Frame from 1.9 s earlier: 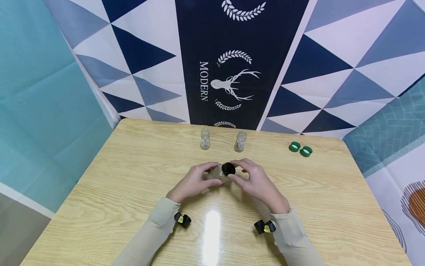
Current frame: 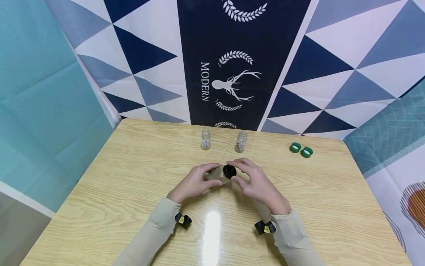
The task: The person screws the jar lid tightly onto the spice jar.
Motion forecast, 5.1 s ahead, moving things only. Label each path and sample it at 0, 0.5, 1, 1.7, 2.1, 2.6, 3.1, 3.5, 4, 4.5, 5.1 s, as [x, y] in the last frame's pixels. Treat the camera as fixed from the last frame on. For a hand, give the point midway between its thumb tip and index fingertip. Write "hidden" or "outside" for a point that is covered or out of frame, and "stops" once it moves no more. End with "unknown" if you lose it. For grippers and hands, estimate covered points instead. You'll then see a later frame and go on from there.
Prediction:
square spice jar with tan powder: [218, 174] [219, 175] [219, 175] [218, 174] [217, 175] [215, 174] [214, 175] [212, 175] [210, 175] stops
black jar lid: [229, 171] [230, 172] [229, 172] [229, 171] [226, 169] [221, 168] [218, 167] [215, 167] [211, 167] [209, 166] [208, 165]
left hand: [229, 175] [229, 175] [229, 175] [228, 174] [225, 174] [222, 171] [219, 172] [217, 172] [215, 173] [214, 172] [209, 170]
right hand: [237, 170] [236, 171] [235, 171] [234, 169] [233, 169] [231, 173] [228, 173] [227, 173] [224, 174] [222, 175] [220, 174]

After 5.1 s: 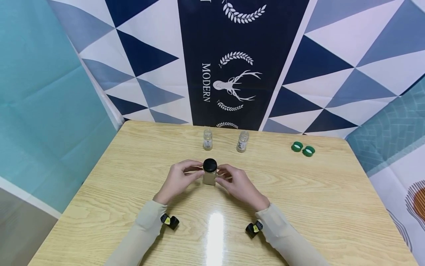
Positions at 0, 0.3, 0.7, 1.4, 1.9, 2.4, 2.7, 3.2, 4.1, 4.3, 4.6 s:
square spice jar with tan powder: [209, 174] [207, 172] [204, 171] [196, 167] [191, 164] [185, 160] [183, 158] [181, 155] [174, 150] [171, 149] [168, 149]
black jar lid: [210, 165] [207, 163] [204, 161] [196, 157] [190, 154] [184, 151] [182, 149] [179, 146] [172, 140] [170, 140] [166, 139]
left hand: [211, 169] [209, 168] [206, 166] [197, 162] [191, 160] [186, 157] [184, 154] [181, 151] [175, 146] [173, 145] [169, 145]
right hand: [222, 174] [220, 173] [216, 171] [208, 167] [203, 163] [196, 160] [195, 158] [193, 155] [185, 148] [183, 148] [180, 148]

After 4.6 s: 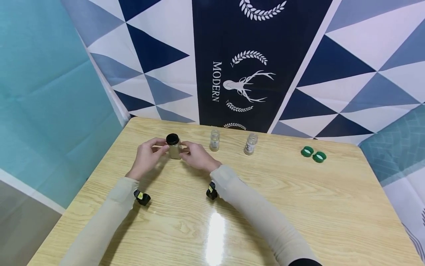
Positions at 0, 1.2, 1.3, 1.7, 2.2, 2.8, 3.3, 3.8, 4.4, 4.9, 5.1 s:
left hand: [175, 145] [165, 148] [163, 151] [165, 162] [192, 170] [209, 167] [210, 156] [210, 153] [208, 147] [213, 139] [214, 137]
right hand: [186, 148] [187, 153] [189, 154] [204, 161] [227, 170] [238, 172] [253, 167] [276, 167] [314, 162] [327, 153] [329, 152]

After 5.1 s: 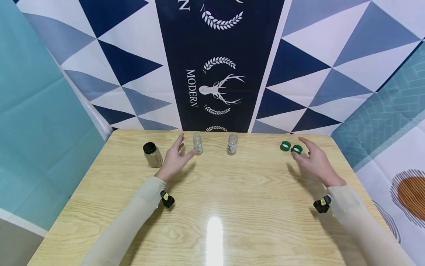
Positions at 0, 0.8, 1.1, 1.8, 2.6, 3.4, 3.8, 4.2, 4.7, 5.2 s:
small clear glass jar: [197, 144] [197, 144] [197, 144] [197, 144] [197, 143] [196, 145] [195, 147] [194, 150] [194, 153] [195, 156]
green jar lid: [297, 149] [297, 149] [297, 149] [297, 149] [297, 150] [297, 151] [297, 153] [297, 156] [295, 160] [287, 162]
left hand: [195, 141] [196, 136] [200, 137] [205, 137] [205, 139] [203, 142] [202, 144] [201, 146] [202, 151] [203, 154]
right hand: [302, 143] [310, 141] [306, 142] [303, 145] [305, 149] [303, 150] [304, 152] [304, 155] [301, 158] [294, 159]

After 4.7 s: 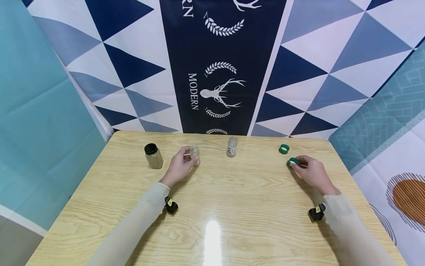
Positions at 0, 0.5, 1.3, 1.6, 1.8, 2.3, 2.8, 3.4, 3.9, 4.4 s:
small clear glass jar: [195, 155] [195, 158] [196, 161] [196, 161] [196, 162] [197, 164] [196, 165] stops
green jar lid: [293, 163] [286, 164] [282, 165] [282, 166] [281, 166] [280, 167] [278, 168] [277, 168] stops
left hand: [202, 153] [203, 156] [204, 159] [205, 159] [205, 160] [205, 161] [205, 162] [205, 164] stops
right hand: [299, 161] [293, 162] [288, 163] [288, 164] [288, 165] [287, 166] [285, 166] [284, 167] stops

